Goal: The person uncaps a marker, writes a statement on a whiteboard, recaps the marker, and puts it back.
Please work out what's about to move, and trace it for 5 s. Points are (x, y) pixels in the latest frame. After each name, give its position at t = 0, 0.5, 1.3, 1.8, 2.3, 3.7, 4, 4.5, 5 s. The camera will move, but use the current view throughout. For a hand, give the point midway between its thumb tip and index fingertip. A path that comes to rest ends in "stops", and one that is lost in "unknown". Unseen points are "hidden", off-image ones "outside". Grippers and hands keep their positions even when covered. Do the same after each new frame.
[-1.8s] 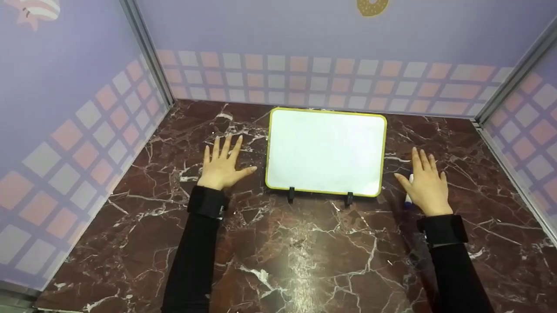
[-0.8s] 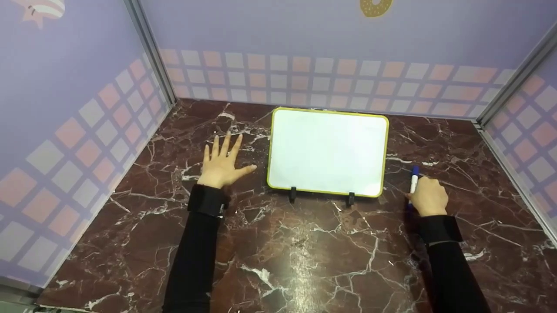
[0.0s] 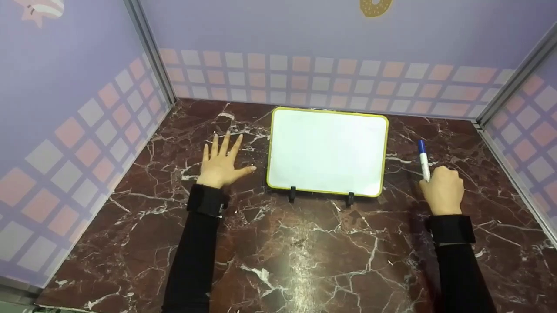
white marker with blue end: (426, 169) (384, 159) (336, 184) (332, 185) (332, 184) (344, 175) (345, 175) (344, 176) (340, 179)
blue marker cap: (421, 147) (367, 138) (313, 182) (311, 185) (309, 184) hidden hidden (233, 182) (233, 182)
left hand: (244, 148) (264, 145) (313, 181) (311, 184) (310, 184) (232, 168) (233, 172) (234, 163) (298, 160)
right hand: (425, 178) (389, 165) (348, 184) (344, 183) (344, 180) (358, 170) (358, 170) (357, 170) (354, 172)

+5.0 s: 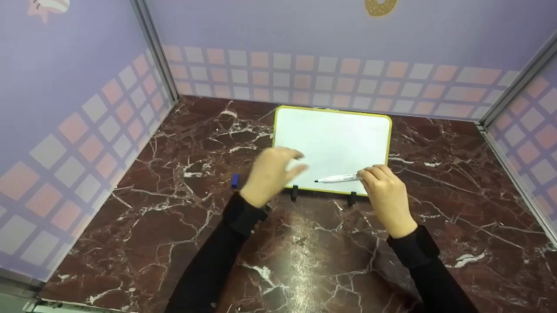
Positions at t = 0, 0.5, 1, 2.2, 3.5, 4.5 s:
white marker with blue end: (343, 178) (333, 190) (335, 175) (359, 181) (309, 149) (307, 155)
left hand: (301, 159) (326, 191) (325, 182) (302, 149) (269, 152) (269, 152)
right hand: (356, 172) (343, 180) (355, 165) (347, 174) (300, 141) (298, 149)

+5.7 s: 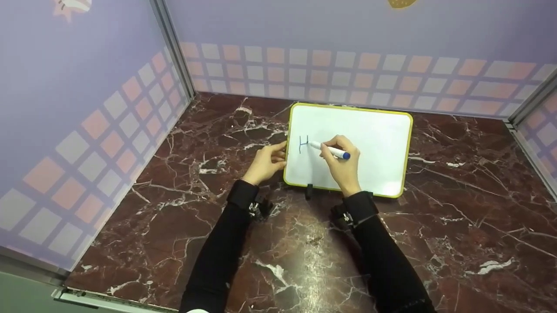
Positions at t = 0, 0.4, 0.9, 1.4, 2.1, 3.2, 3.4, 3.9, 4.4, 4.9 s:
white marker with blue end: (329, 150) (332, 152) (337, 150) (337, 152) (344, 145) (352, 146) (351, 149) (360, 147) stops
right hand: (320, 143) (324, 146) (329, 144) (330, 147) (335, 137) (344, 139) (344, 144) (354, 141) stops

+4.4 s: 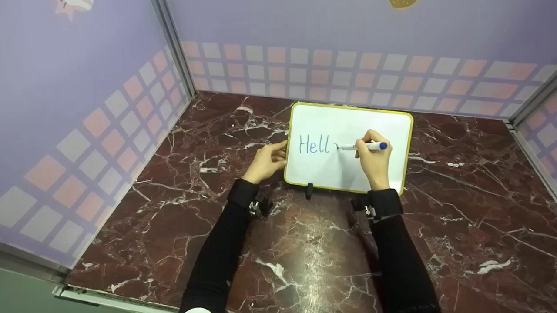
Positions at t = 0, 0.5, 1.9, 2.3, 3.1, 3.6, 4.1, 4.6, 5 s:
white marker with blue end: (362, 147) (360, 146) (375, 152) (379, 149) (385, 149) (390, 150) (390, 151) (399, 150) (399, 150)
right hand: (358, 142) (355, 139) (367, 144) (372, 141) (380, 141) (385, 142) (386, 144) (395, 141) (396, 141)

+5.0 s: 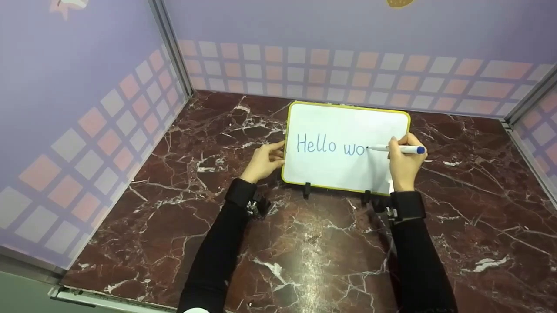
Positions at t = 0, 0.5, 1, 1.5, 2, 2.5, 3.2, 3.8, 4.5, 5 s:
white marker with blue end: (396, 149) (400, 150) (409, 147) (409, 150) (422, 151) (418, 150) (422, 148) (422, 151) (431, 150) (428, 152)
right hand: (393, 141) (397, 143) (404, 139) (405, 145) (419, 146) (416, 144) (419, 141) (420, 145) (429, 144) (427, 147)

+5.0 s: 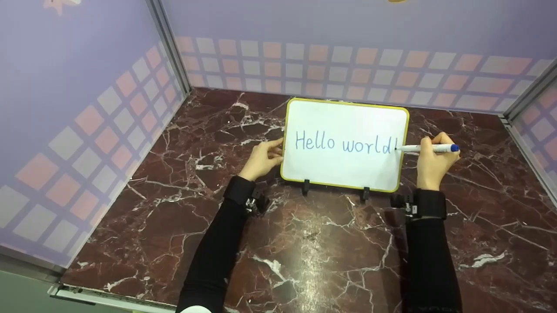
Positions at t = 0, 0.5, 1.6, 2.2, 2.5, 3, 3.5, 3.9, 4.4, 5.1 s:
white marker with blue end: (427, 149) (428, 149) (458, 144) (453, 145) (449, 144) (390, 143) (364, 148) (356, 149) (353, 149) (339, 142)
blue marker cap: hidden hidden (246, 173) (248, 169) (258, 140) (311, 149) (322, 156) (325, 154) (322, 152) (312, 144)
left hand: (280, 145) (280, 145) (253, 145) (244, 162) (258, 138) (312, 146) (323, 155) (325, 151) (322, 150) (310, 143)
right hand: (426, 143) (427, 145) (456, 134) (450, 133) (446, 132) (388, 133) (362, 140) (351, 140) (345, 139) (337, 137)

